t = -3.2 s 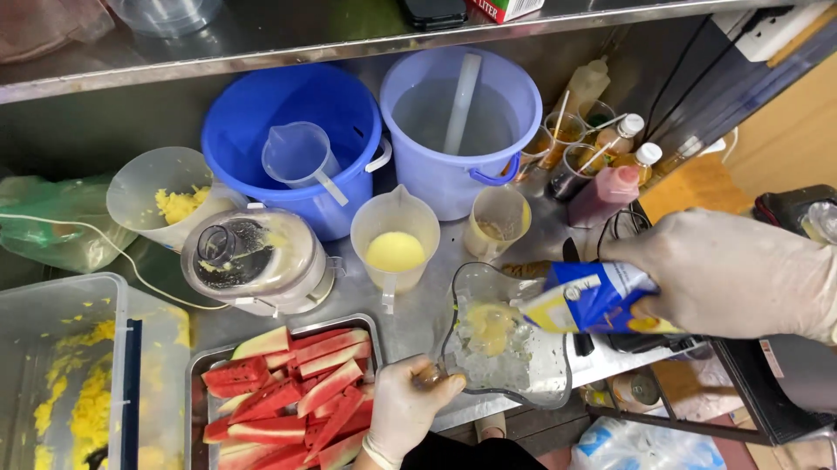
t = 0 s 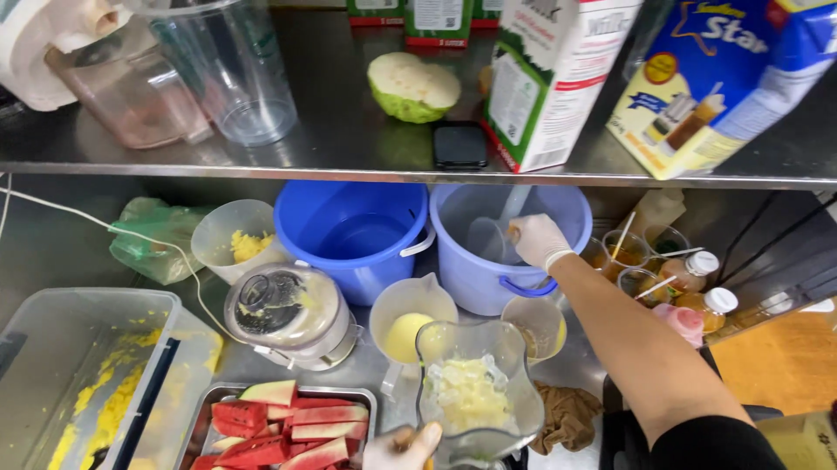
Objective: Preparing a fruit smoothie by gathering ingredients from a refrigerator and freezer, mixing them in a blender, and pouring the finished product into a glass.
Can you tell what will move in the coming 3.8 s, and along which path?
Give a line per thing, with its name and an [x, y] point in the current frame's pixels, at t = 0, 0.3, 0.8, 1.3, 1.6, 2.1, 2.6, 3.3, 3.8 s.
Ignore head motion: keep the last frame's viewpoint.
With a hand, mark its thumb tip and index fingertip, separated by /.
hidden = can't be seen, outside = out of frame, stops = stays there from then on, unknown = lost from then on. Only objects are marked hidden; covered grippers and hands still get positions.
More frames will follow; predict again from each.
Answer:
clear blender jar: [477, 389] [521, 348] [545, 326] [543, 317] [543, 317] [537, 340] [446, 460] outside outside
clear plastic measuring jug: [492, 243] [511, 218] [549, 239] [558, 233] [566, 233] [548, 222] [533, 232] stops
black blender lid with clear cap: hidden [522, 455] [522, 455] [522, 455] [522, 455] [522, 455] outside outside outside
left hand: [432, 433]/[417, 456] [477, 365]/[472, 395] [498, 327]/[490, 368] [497, 321]/[491, 360] [496, 325]/[491, 360] [485, 384]/[482, 411] outside outside [441, 450]/[432, 414]
right hand: [516, 232]/[511, 231] [543, 230]/[546, 222] [609, 246]/[612, 238] [621, 266]/[613, 262] [612, 280]/[612, 277] [580, 247]/[594, 240] outside outside outside/[486, 438]

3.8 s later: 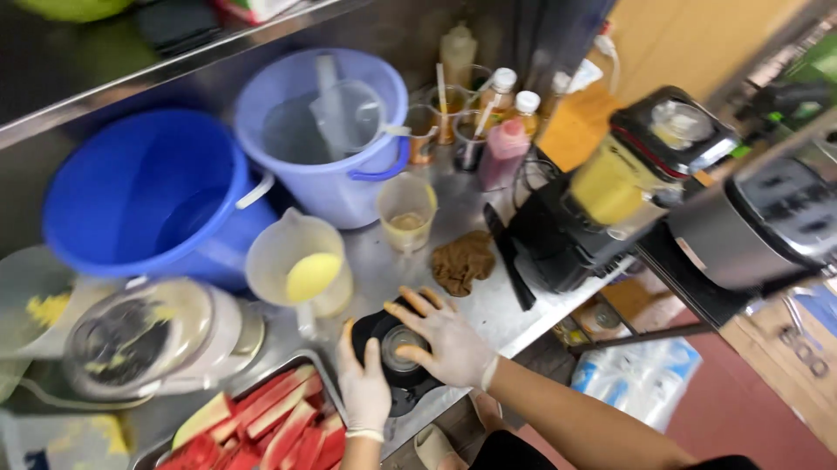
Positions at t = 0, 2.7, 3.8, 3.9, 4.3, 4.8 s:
clear blender jar: [396, 368] outside outside outside outside outside
black blender lid with clear cap: [400, 350] outside outside outside stops
left hand: [372, 341]/[350, 322] outside outside outside outside outside
right hand: [400, 355]/[398, 304] outside outside [803, 302]/[794, 293] [814, 291]/[785, 286] [823, 295]/[789, 298]

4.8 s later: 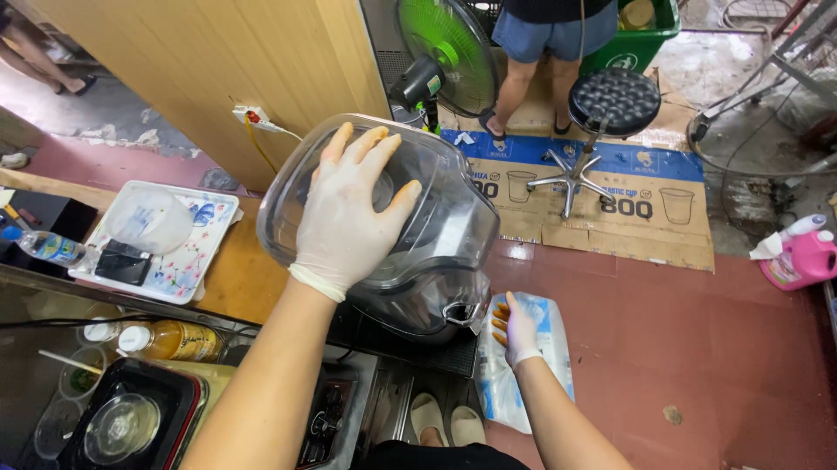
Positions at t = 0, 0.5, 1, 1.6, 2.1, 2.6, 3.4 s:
left hand: [414, 189]/[393, 139] [293, 262]/[280, 227] [341, 429]/[336, 402] outside outside outside outside
right hand: [507, 294]/[496, 304] [495, 283]/[494, 266] [448, 342]/[465, 310] [395, 443]/[409, 404] outside outside outside

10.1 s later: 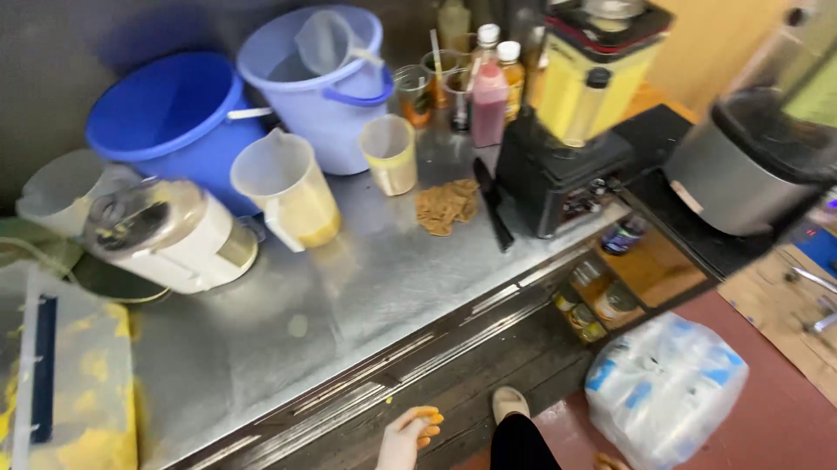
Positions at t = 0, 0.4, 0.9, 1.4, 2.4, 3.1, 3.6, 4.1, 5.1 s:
brown cloth: [447, 205] [445, 197] [443, 256] [304, 317] [296, 267] [425, 259] [437, 272] stops
white electric juicer: [170, 235] [170, 235] [170, 235] [170, 235] [170, 235] [170, 235] [177, 245] [193, 256] [251, 333]
left hand: [428, 420]/[436, 412] [427, 419]/[433, 409] [395, 432]/[398, 418] outside outside [99, 268]/[95, 262] [94, 241]/[92, 239] [87, 247]/[91, 238] [257, 379]/[262, 370]

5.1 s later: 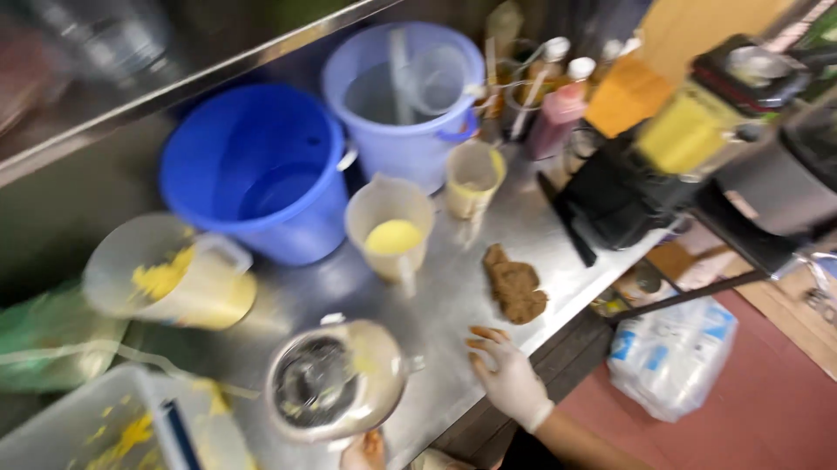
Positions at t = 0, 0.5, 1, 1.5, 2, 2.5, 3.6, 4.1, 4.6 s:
right hand: [473, 356]/[468, 342] [679, 232]/[671, 231] [665, 226]/[654, 229] stops

